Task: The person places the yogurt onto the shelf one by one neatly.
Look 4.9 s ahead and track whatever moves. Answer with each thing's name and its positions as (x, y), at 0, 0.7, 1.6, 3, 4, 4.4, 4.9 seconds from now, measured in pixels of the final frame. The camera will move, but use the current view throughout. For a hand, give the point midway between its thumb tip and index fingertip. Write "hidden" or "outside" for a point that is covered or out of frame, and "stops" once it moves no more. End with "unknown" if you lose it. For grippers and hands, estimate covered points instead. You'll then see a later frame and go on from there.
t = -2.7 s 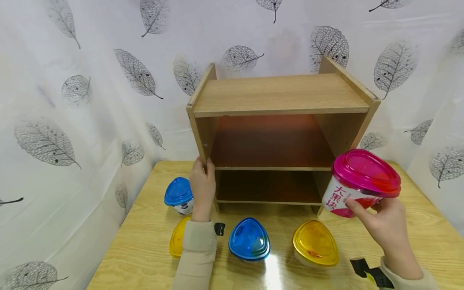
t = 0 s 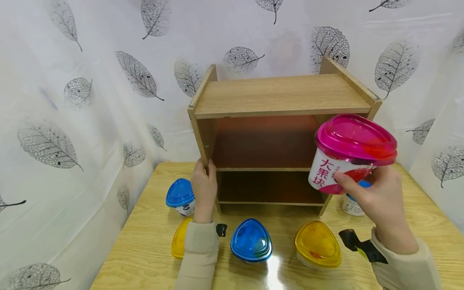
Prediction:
pink-lidded strawberry yogurt cup: (351, 155) (348, 142) (341, 129) (340, 91) (297, 63) (280, 62) (274, 67)
right hand: (344, 159) (341, 148) (333, 133) (331, 97) (292, 67) (278, 67) (272, 71)

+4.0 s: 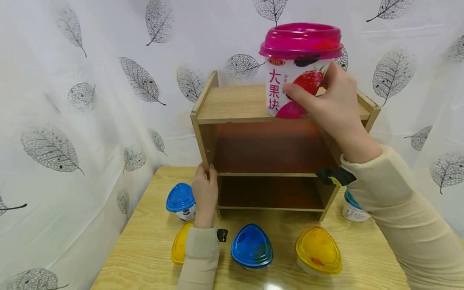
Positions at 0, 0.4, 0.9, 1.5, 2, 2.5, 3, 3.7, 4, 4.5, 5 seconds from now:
pink-lidded strawberry yogurt cup: (299, 70) (282, 69) (276, 74) (275, 73) (275, 73) (275, 73) (266, 72) (254, 73) (249, 74) (240, 74) (233, 74)
right hand: (293, 74) (279, 74) (273, 78) (275, 77) (293, 77) (290, 78) (283, 78) (272, 78) (265, 80) (257, 81) (250, 82)

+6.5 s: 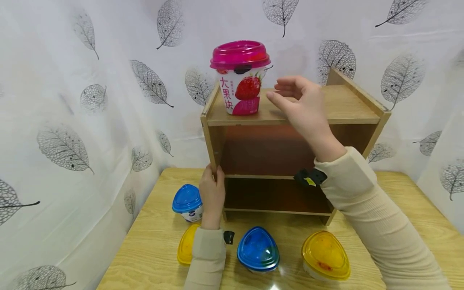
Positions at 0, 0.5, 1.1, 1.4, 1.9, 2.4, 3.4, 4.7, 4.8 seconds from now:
right hand: (272, 88) (293, 92) (310, 116) (318, 136) (320, 162) (320, 183) (336, 197) (368, 187) (368, 188)

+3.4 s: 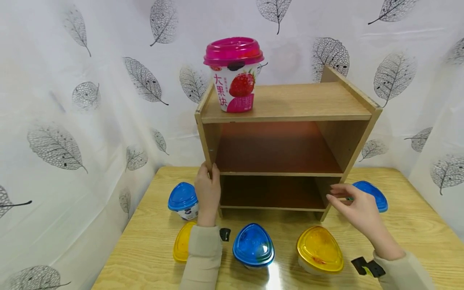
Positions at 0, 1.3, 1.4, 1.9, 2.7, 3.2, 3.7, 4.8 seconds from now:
blue-lidded yogurt cup: (367, 199) (367, 199) (367, 199) (359, 200) stops
right hand: (329, 193) (361, 183) (361, 184) (361, 189) stops

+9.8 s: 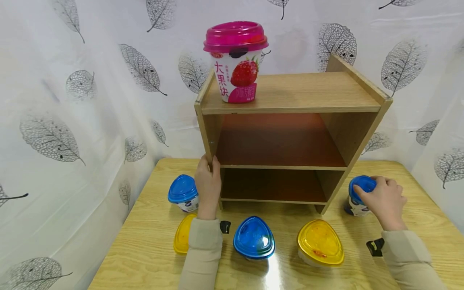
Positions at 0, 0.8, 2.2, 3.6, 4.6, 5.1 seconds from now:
right hand: (364, 183) (368, 184) (369, 187) (367, 184) (381, 187) (381, 190)

